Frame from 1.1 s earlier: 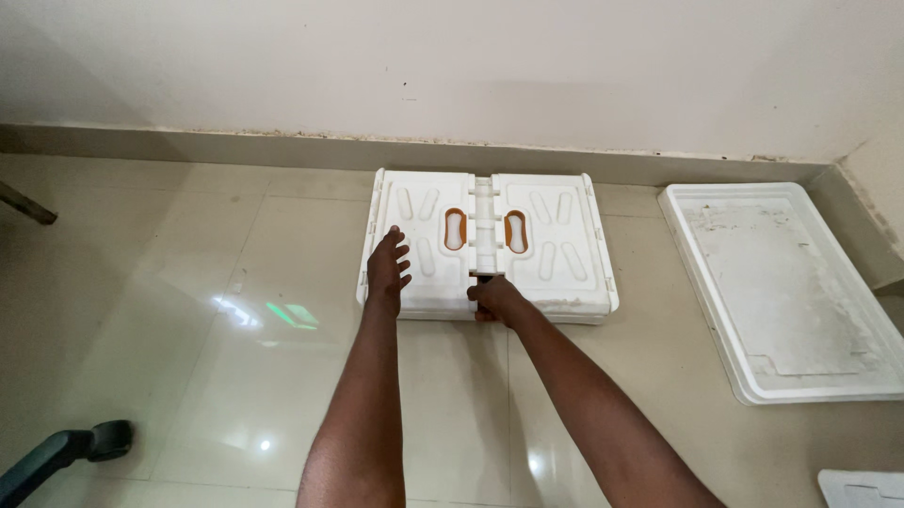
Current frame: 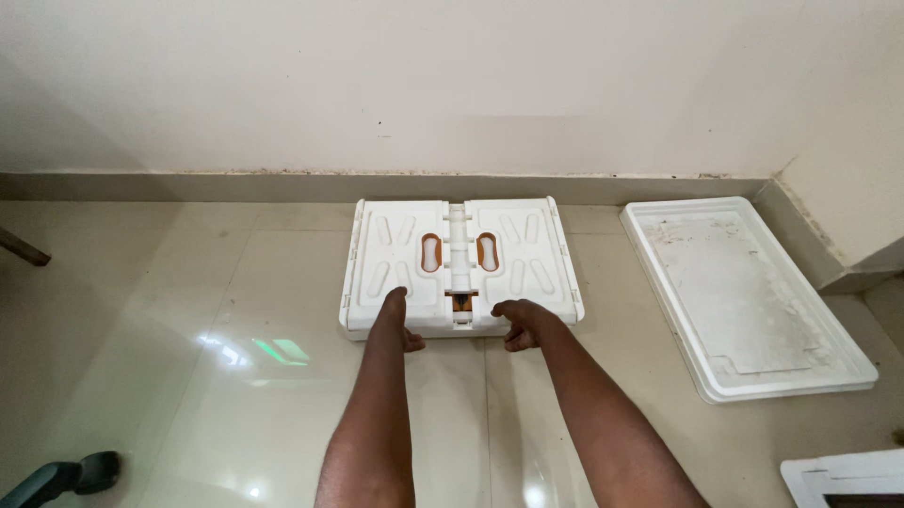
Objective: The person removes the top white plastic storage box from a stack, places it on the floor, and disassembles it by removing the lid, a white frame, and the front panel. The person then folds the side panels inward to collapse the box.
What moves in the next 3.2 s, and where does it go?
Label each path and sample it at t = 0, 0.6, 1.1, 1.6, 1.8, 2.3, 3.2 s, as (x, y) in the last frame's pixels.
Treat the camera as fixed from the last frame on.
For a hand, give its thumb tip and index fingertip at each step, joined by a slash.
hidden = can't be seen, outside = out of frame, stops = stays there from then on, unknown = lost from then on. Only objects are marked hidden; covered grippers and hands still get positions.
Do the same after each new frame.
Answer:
white collapsible plastic storage box: (460, 267) (461, 260) (461, 250) (458, 250) (467, 250) stops
left hand: (403, 288)/(397, 313) (399, 275)/(402, 300) (400, 275)/(397, 291) (406, 272)/(405, 290) (415, 259)/(419, 275) (392, 228)/(403, 233) (428, 214)/(441, 215)
right hand: (494, 310)/(512, 320) (488, 300)/(505, 305) (487, 295)/(496, 299) (486, 294)/(495, 299) (493, 279)/(503, 282) (539, 242)/(540, 241) (570, 225)/(566, 221)

